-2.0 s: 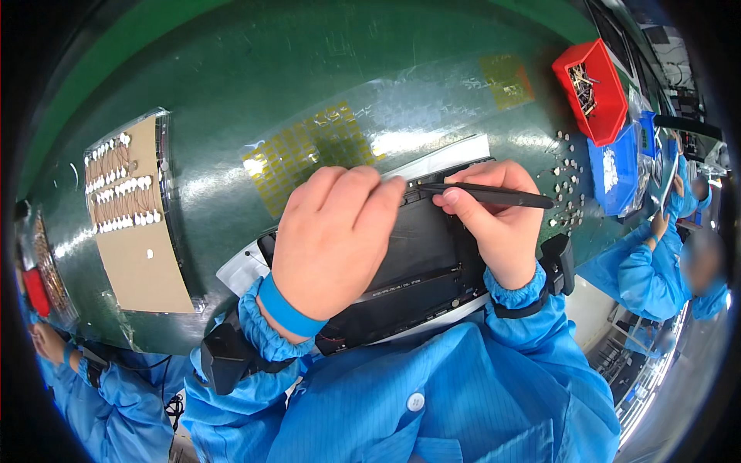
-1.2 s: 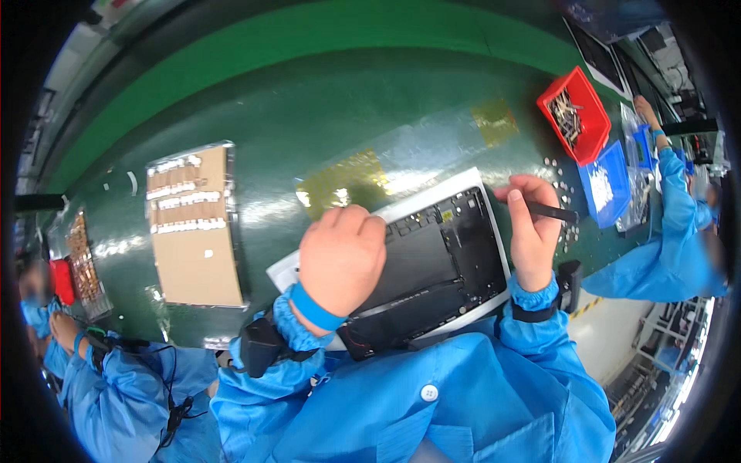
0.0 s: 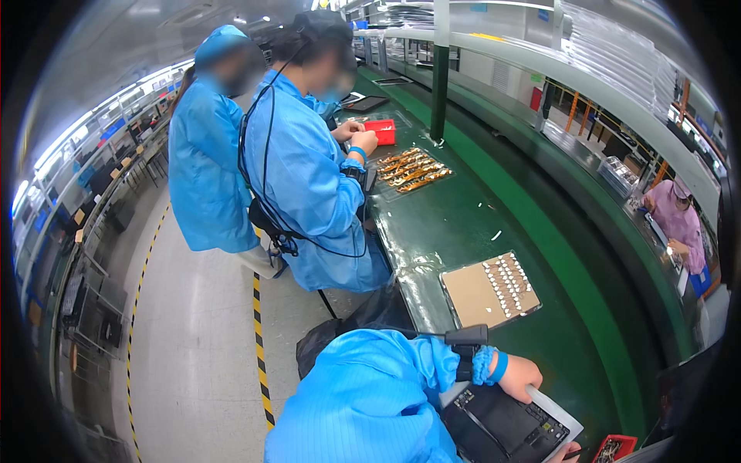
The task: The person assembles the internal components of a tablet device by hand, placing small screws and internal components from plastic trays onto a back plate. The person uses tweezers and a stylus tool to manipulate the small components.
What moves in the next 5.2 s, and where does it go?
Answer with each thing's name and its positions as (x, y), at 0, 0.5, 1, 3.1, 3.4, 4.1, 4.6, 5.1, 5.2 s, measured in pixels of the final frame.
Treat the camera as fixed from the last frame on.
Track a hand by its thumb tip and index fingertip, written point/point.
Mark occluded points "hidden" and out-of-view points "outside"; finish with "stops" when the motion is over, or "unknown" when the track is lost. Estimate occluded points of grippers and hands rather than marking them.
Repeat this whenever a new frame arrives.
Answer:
black tweezers: (574, 453) outside outside outside outside outside outside outside outside
black tablet back plate on white sheet: (505, 426) (602, 349) (608, 291) (595, 270) stops
black tablet back plate on white sheet: hidden hidden hidden (635, 388) (624, 332) (573, 335) (519, 455) (528, 448) (524, 445)
left hand: (526, 401)/(531, 388) (581, 315)/(578, 312) (584, 260)/(577, 258) (644, 319)/(644, 317) (625, 285)/(623, 279) (601, 225)/(610, 222) (534, 438)/(536, 440) (539, 413)/(552, 413) (530, 412)/(539, 412)
right hand: (566, 443)/(568, 442) outside outside outside outside outside outside outside outside

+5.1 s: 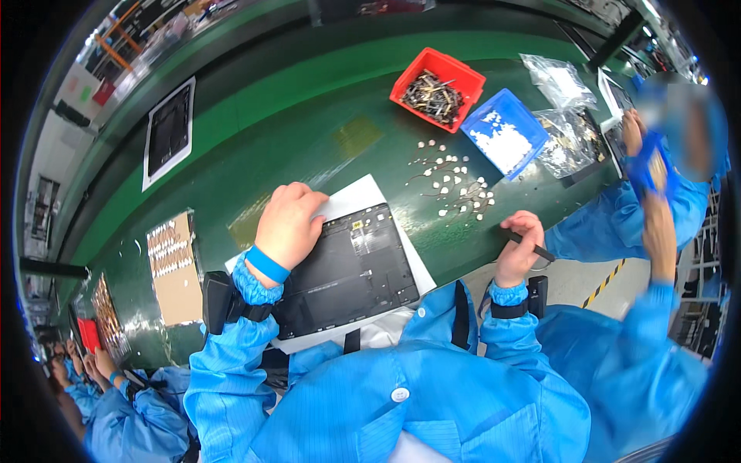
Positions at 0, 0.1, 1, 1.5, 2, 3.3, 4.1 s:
black tweezers: (529, 245) (525, 242) (520, 212) (516, 217) (449, 277) (454, 100) (433, 99)
left hand: (318, 215)/(322, 196) (315, 226)/(318, 213) (296, 232)/(295, 230) (295, 231)/(294, 229) (299, 229)/(298, 227) (302, 233)/(300, 230) (304, 234)/(300, 233)
right hand: (533, 228)/(516, 221) (537, 231)/(514, 223) (512, 211)/(506, 201) (510, 217)/(509, 204) (424, 276)/(425, 272) (454, 111)/(454, 100) (443, 113)/(442, 101)

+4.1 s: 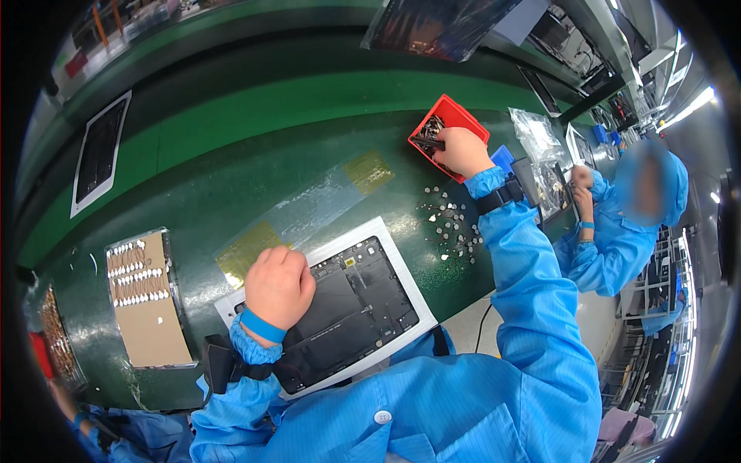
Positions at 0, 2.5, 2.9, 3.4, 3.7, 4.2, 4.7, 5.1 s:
black tweezers: (432, 142) (360, 224) (338, 230) (340, 237) (339, 237) (338, 237) (376, 240) (378, 255)
left hand: (304, 271)/(300, 270) (308, 277)/(299, 259) (313, 284)/(299, 261) (313, 287)/(299, 262) (313, 287)/(299, 262) (313, 286)/(299, 262) (307, 280)/(301, 261) (310, 286)/(318, 273)
right hand: (440, 157)/(440, 146) (327, 231)/(332, 225) (314, 243)/(322, 232) (317, 247)/(325, 237) (315, 247)/(323, 237) (315, 247)/(323, 239) (352, 249)/(363, 239) (356, 262)/(366, 255)

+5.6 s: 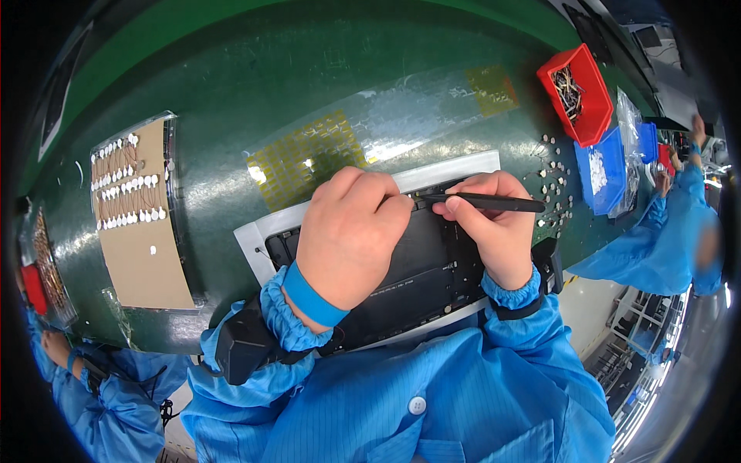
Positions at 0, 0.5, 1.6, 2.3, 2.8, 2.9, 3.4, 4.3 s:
black tweezers: (486, 201) (483, 201) (527, 210) (530, 218) (523, 288) (508, 281) stops
black tablet back plate on white sheet: (388, 266) (387, 265) (391, 256) (401, 258) outside outside outside outside
black tablet back plate: hidden hidden (587, 27) (587, 27) (587, 27) (587, 27) (587, 27) (558, 19)
left hand: (379, 216)/(402, 205) (384, 219)/(407, 202) (345, 207)/(372, 194) (377, 198)/(373, 184) outside outside outside (511, 27)/(512, 25)
right hand: (450, 202)/(465, 196) (448, 202)/(461, 193) (510, 203)/(513, 196) (510, 218)/(514, 213) (504, 276)/(511, 275) (488, 279)/(491, 277) (482, 284)/(481, 280) (487, 285)/(487, 280)

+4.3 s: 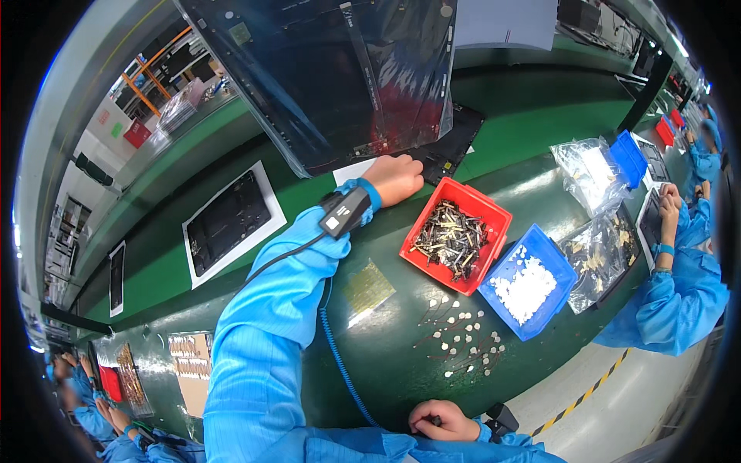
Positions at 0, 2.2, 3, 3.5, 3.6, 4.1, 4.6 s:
black tweezers: (432, 421) (493, 386) (505, 370) (531, 371) (523, 382) (382, 431) (374, 430)
black tablet back plate: (446, 141) (289, 140) outside (339, 421) (336, 421) (321, 420) (325, 416)
white foam sheet: (357, 175) (281, 172) (302, 440) (347, 413) (341, 417) (321, 417) (317, 416)
left hand: (411, 186)/(412, 182) (215, 140)/(211, 147) (237, 376)/(247, 358) (375, 360)/(366, 339) (364, 361)/(357, 341) (311, 363)/(309, 360) (313, 365)/(312, 362)
right hand: (414, 425)/(412, 421) (488, 384)/(489, 376) (497, 370)/(498, 363) (508, 371)/(510, 367) (494, 382)/(494, 379) (374, 438)/(382, 433) (378, 438)/(385, 433)

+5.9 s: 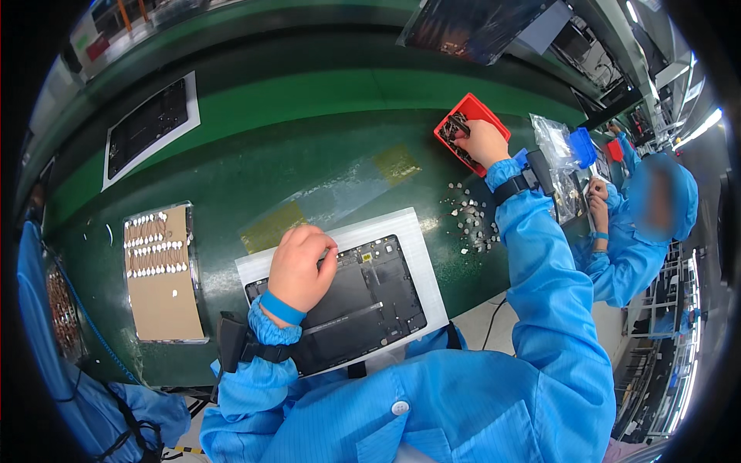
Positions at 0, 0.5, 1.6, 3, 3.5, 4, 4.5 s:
black tweezers: (460, 127) (468, 125) (416, 213) (365, 210) (370, 220) stops
black tablet back plate: (345, 301) (343, 303) (338, 306) (323, 307) stops
white foam sheet: (347, 292) (346, 294) (340, 297) (321, 297) stops
left hand: (331, 253)/(331, 249) (331, 252)/(329, 249) (334, 249)/(333, 247) (327, 265)/(311, 236) (325, 267)/(312, 235) unknown
right hand: (457, 142)/(462, 136) (465, 138)/(469, 131) (402, 228)/(405, 224) (342, 223)/(346, 211) (343, 232)/(353, 221) stops

